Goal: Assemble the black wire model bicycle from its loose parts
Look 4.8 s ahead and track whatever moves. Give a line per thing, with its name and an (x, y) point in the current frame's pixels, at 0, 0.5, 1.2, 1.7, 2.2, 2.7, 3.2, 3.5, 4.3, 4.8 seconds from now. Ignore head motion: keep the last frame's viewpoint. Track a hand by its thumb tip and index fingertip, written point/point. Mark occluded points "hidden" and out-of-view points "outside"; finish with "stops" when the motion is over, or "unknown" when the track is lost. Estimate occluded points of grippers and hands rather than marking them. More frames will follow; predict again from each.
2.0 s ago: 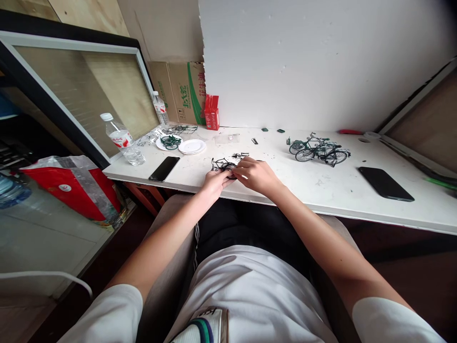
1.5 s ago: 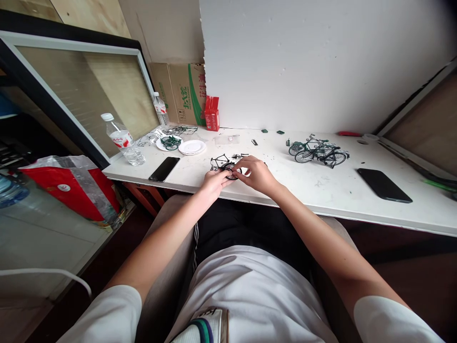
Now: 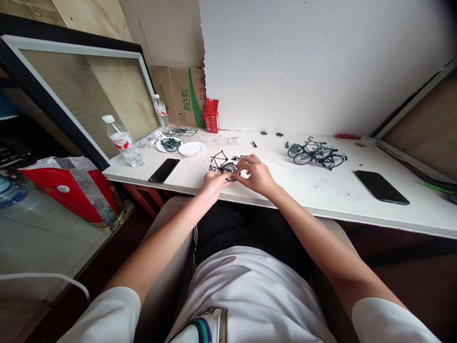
black model bicycle frame with wheel: (224, 164) (220, 157) (224, 154) (228, 153) (229, 154) (229, 155) (229, 155) (225, 153) stops
left hand: (233, 173)/(228, 170) (232, 166)/(227, 161) (235, 163)/(232, 159) stops

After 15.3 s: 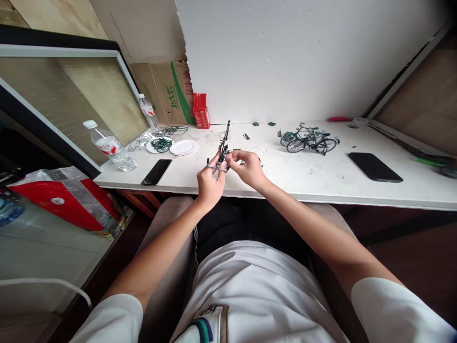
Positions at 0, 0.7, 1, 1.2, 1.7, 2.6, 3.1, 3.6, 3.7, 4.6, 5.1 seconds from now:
black model bicycle frame with wheel: (223, 150) (220, 150) (221, 150) (222, 151) (222, 151) (217, 147) (216, 146) (214, 147) (214, 147) (216, 147) (221, 148)
left hand: (226, 163)/(223, 148) (226, 162)/(223, 149) (227, 163)/(224, 150) (227, 163)/(223, 150) (227, 163)/(223, 150) (224, 159)/(223, 155) (223, 158)/(222, 156) (221, 155)/(218, 157) (222, 155)/(219, 159) (223, 157)/(221, 157) (228, 161)/(227, 156)
right hand: (225, 158)/(227, 162) (227, 159)/(226, 161) (229, 161)/(227, 162) (228, 161)/(227, 162) (226, 160)/(226, 163) (228, 161)/(228, 161) (227, 160)/(233, 161) (237, 149)/(245, 153) (237, 152)/(246, 154) (232, 155)/(234, 161) (230, 162)/(233, 169)

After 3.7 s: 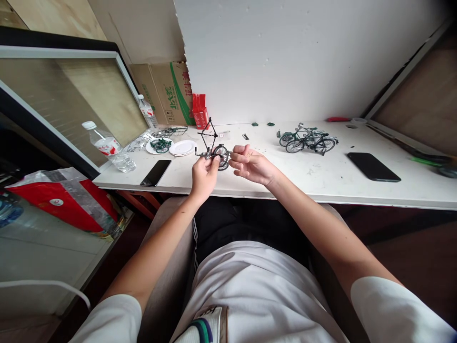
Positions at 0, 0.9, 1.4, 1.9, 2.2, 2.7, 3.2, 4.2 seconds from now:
black model bicycle frame with wheel: (213, 148) (215, 148) (220, 148) (224, 150) (225, 151) stops
left hand: (221, 156)/(218, 159) (222, 158)/(220, 158) (228, 162)/(227, 157) (229, 164)/(227, 153) (229, 166)/(228, 153) stops
right hand: (236, 153)/(245, 154) (231, 155)/(233, 162) (229, 163)/(232, 169) (228, 159)/(233, 168) (228, 157)/(232, 167) (229, 156)/(230, 167) (228, 160)/(234, 166) (229, 161)/(236, 167)

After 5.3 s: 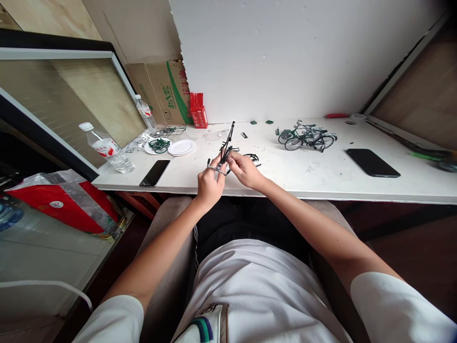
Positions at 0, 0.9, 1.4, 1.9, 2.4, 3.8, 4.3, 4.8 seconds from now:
black model bicycle frame with wheel: (225, 152) (225, 152) (224, 151) (224, 151) (224, 151) (208, 159) (206, 158) (207, 162)
left hand: (226, 165)/(226, 149) (225, 165)/(224, 148) (225, 164)/(224, 149) (226, 165)/(226, 149) (225, 165)/(225, 149) (209, 160)/(209, 156) (207, 157)/(208, 157) (208, 159)/(210, 160)
right hand: (227, 158)/(232, 167) (226, 158)/(232, 167) (227, 159)/(233, 166) (227, 159)/(234, 168) (225, 156)/(231, 167) (254, 150)/(249, 151) (250, 152)/(247, 152) (248, 152)/(246, 155)

